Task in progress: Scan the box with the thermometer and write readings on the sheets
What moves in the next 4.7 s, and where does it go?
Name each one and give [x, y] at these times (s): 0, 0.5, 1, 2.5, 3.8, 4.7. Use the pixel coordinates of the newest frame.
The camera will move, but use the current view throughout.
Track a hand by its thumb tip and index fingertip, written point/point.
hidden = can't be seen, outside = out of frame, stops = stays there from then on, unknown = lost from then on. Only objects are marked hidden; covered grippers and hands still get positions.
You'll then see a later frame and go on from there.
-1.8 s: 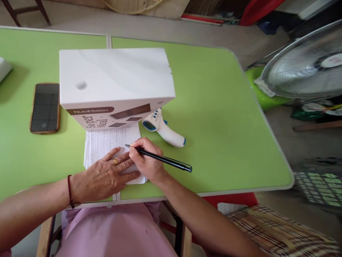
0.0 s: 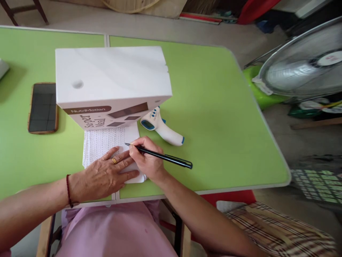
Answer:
black pen: [159, 156] [137, 155] [142, 157] stops
white NutriMotion Super Meal box: [113, 88] [113, 88] hidden [114, 113] stops
white and blue infrared thermometer: [161, 128] [161, 128] [161, 128] [143, 162] [131, 163] [158, 115]
left hand: [126, 183]/[139, 175] [130, 189]/[127, 176] unknown
right hand: [132, 145]/[133, 148] [145, 143]/[131, 135] [123, 162]/[126, 147] [135, 173]/[133, 171] [120, 173]/[118, 168] [153, 123]/[159, 113]

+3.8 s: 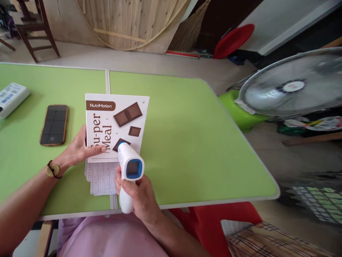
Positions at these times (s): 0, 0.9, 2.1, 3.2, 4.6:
black pen: [137, 164] [137, 164] [138, 173] [138, 170] [153, 161]
white NutriMotion Super Meal box: [115, 128] [113, 128] [114, 111] [111, 98] [111, 98]
white and blue infrared thermometer: [129, 172] [153, 132] [154, 139] stops
left hand: [108, 148]/[100, 130] [106, 148]/[100, 128] [101, 134]/[93, 120] [112, 175]/[114, 153] [113, 174]/[116, 157]
right hand: [119, 181]/[117, 178] [149, 138]/[154, 130] [127, 169]/[128, 165] [148, 156]/[143, 160] [129, 155]/[131, 160]

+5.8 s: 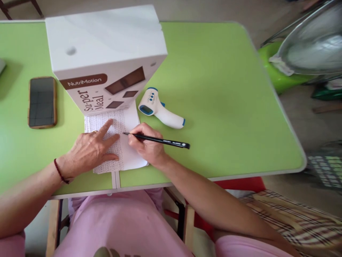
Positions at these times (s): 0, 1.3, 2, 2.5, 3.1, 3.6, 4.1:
black pen: [158, 140] [163, 137] [162, 140] [161, 138] [161, 147] [150, 149] [149, 142]
left hand: [113, 155]/[115, 137] [113, 154]/[116, 137] [113, 154]/[116, 137] [114, 155]/[117, 136] [113, 155]/[116, 137] [113, 154]/[113, 146] [108, 122]/[92, 82]
right hand: [129, 135]/[132, 139] [134, 133]/[137, 139] [133, 134]/[137, 140] [132, 133]/[135, 138] [138, 131]/[133, 131] [147, 133]/[137, 129] [130, 169]/[129, 143]

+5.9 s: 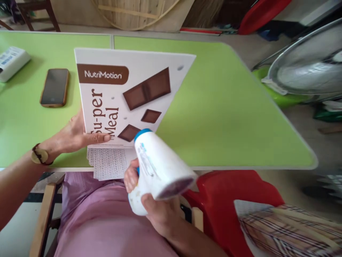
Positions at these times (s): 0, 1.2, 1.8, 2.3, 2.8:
white NutriMotion Super Meal box: [127, 97] [119, 101] stops
white and blue infrared thermometer: hidden [143, 172] [161, 178] [178, 114] [190, 125]
stack of handwritten paper sheets: [111, 161] [111, 161] [111, 161] [111, 161] [125, 158]
left hand: [114, 139]/[112, 120] [114, 139]/[101, 123] [113, 140]/[101, 125] unknown

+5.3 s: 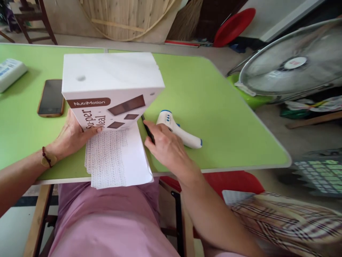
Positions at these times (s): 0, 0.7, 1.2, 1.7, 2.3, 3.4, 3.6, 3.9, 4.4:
black pen: [149, 132] [179, 158] [152, 152] [167, 160] [158, 162] [161, 163] [160, 162] [163, 161] [164, 162]
left hand: [101, 129]/[92, 117] [121, 181]/[128, 167] [124, 184]/[128, 166] [123, 181]/[128, 166] [123, 181]/[128, 166] unknown
right hand: [148, 137]/[142, 123] [181, 153]/[164, 153] [143, 147]/[134, 145] [134, 153]/[133, 154] [131, 151]/[128, 153] [133, 150]/[130, 153] stops

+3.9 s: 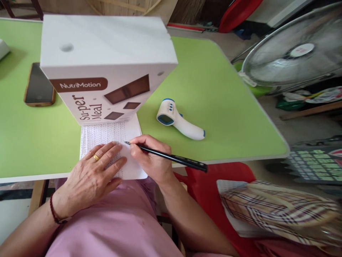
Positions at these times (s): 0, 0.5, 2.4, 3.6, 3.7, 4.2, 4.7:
black pen: [166, 156] [167, 156] [158, 146] stops
white NutriMotion Super Meal box: [107, 70] [107, 70] hidden [112, 100] stops
white and blue infrared thermometer: [178, 121] [178, 121] [178, 121] [159, 190] [140, 176] [134, 171] [134, 172]
right hand: [134, 144]/[130, 146] [135, 143]/[131, 146] [126, 174]/[126, 143] [149, 211]/[133, 173] [122, 201]/[118, 182] [112, 188]/[120, 185] [112, 187]/[119, 185]

